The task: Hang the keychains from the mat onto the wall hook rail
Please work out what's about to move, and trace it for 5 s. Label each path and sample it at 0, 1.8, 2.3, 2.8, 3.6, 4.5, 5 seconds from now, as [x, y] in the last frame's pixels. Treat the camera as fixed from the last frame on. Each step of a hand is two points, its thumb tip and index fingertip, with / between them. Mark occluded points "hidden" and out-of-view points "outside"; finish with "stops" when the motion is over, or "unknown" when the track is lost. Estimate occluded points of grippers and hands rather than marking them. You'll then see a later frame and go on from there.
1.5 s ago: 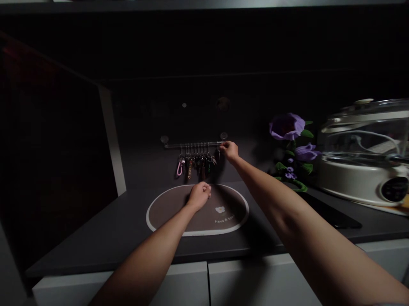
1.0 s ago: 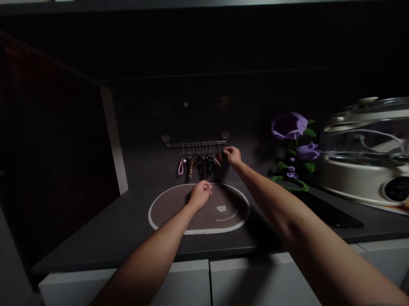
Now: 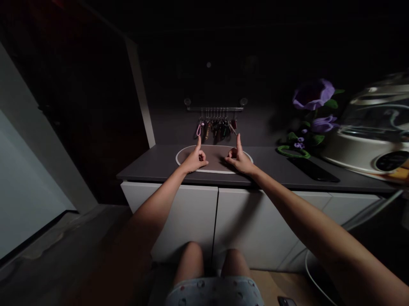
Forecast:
pink loop keychain: [199, 129] hidden hidden [200, 145] hidden hidden [193, 154]
red strap keychain: [235, 125] hidden hidden hidden [237, 152] hidden hidden
bunch of dark keychains: [221, 130] [222, 128] [222, 139] [222, 151] [224, 153] [228, 151] [228, 151]
right hand: [226, 159]/[237, 136] [234, 121]/[229, 121] unknown

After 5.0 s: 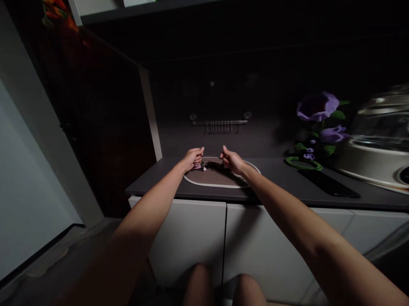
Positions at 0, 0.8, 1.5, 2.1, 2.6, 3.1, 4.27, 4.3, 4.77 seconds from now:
small ring of silver keys: hidden [202, 162] [202, 162] [203, 157] [204, 156] [204, 156] [205, 134] stops
left hand: [204, 147]/[200, 155] [200, 157]/[201, 158] [200, 159]/[201, 161] [200, 153]/[202, 154] [201, 151]/[202, 152] [202, 150]/[204, 151] [195, 148]/[197, 149] stops
right hand: [225, 145]/[223, 157] [210, 157]/[208, 157] [209, 158]/[208, 159] [209, 158]/[208, 158] [207, 153]/[205, 152] [206, 151]/[207, 153] [207, 129]/[207, 131] [207, 129]/[207, 131] [208, 133]/[207, 134]

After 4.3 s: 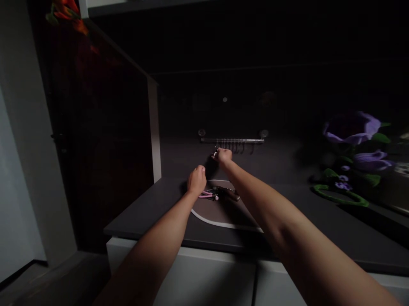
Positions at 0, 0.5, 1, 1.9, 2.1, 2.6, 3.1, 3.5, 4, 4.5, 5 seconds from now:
pink loop keychain: [206, 195] [206, 195] [206, 195] [206, 195] [210, 196] [211, 192] [209, 183] [210, 184] [208, 186] [210, 189] [213, 189]
left hand: [203, 169]/[205, 170] [202, 169]/[205, 170] [204, 171]/[206, 172] [217, 191]/[215, 192] [216, 195]/[215, 196] [214, 189]/[214, 190] [214, 178]/[212, 182] [215, 177]/[212, 184] [213, 176]/[213, 181] [218, 179]/[217, 177] [219, 175]/[217, 175]
right hand: [218, 148]/[217, 149] [217, 151]/[218, 153] [218, 157]/[216, 156] [224, 187]/[220, 184] [223, 187]/[219, 184] [222, 185]/[217, 184] [217, 185]/[214, 184] [218, 183]/[216, 183] [221, 178]/[220, 179] stops

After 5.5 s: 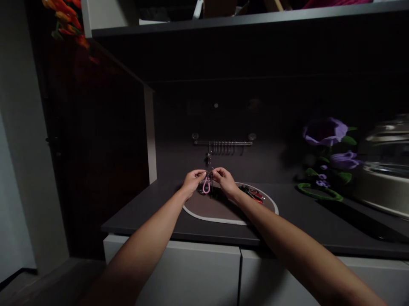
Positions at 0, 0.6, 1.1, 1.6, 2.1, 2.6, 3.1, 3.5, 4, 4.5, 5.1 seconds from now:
pink loop keychain: [206, 185] [207, 160] [205, 158] [209, 163] stops
key ring with dark keys: hidden [204, 190] [204, 190] [204, 190] [204, 190] [204, 190] [204, 190] [204, 190] [203, 189] [204, 187] [209, 182]
left hand: [207, 173]/[207, 172] [199, 175]/[200, 176] [198, 175]/[200, 176] [198, 175]/[200, 176] [199, 175]/[200, 176] [203, 168]/[204, 170] [204, 180]/[206, 180] [204, 186]/[210, 184] [205, 185]/[207, 185] [206, 181]/[208, 181] [209, 177]/[209, 176]
right hand: [212, 171]/[213, 173] [215, 153]/[215, 154] [214, 151]/[213, 151] [214, 153]/[215, 154] [214, 158]/[215, 156] [214, 163]/[214, 160] [219, 177]/[216, 172] [218, 185]/[214, 184] [216, 186]/[213, 185] [216, 185]/[212, 184] [211, 180]/[209, 178]

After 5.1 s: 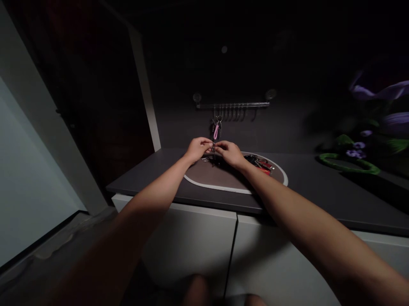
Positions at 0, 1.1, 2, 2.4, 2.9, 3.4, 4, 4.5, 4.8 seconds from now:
key ring with dark keys: [213, 150] [220, 145] [222, 123] stops
left hand: [213, 145]/[213, 143] [215, 144]/[215, 145] [213, 146]/[215, 149] [213, 146]/[215, 148] [212, 146]/[214, 148] [209, 146]/[211, 149] [208, 148]/[211, 149] [210, 155]/[210, 153] [210, 158]/[212, 156]
right hand: [215, 148]/[213, 146] [221, 140]/[221, 142] [226, 113]/[225, 116] [227, 115]/[225, 115] [227, 118]/[225, 118] [223, 124]/[225, 120] [223, 136]/[223, 133] [219, 154]/[215, 152] [218, 155]/[215, 153]

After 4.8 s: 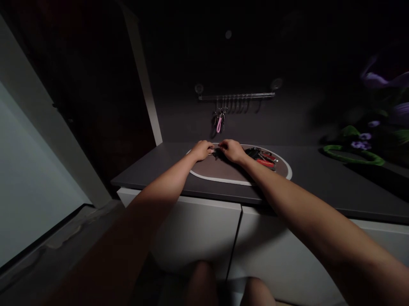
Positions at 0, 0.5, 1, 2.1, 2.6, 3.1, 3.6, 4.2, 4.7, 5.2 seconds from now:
brown strap keychain: [211, 152] [210, 152] [210, 152] [217, 141] [217, 138] [226, 142] [230, 138] [233, 122] stops
left hand: [214, 151]/[215, 149] [209, 152]/[209, 154] [207, 151]/[210, 149] [215, 136]/[217, 134] [211, 132]/[212, 134] [221, 141]/[220, 143] [216, 138]/[216, 143] stops
right hand: [222, 148]/[218, 146] [222, 148]/[218, 146] [222, 147]/[218, 146] [220, 142]/[218, 142] [221, 136]/[221, 137] [226, 131]/[227, 131] [233, 125]/[233, 128] [235, 107]/[235, 109] [232, 104]/[232, 106] [232, 108]/[231, 111]

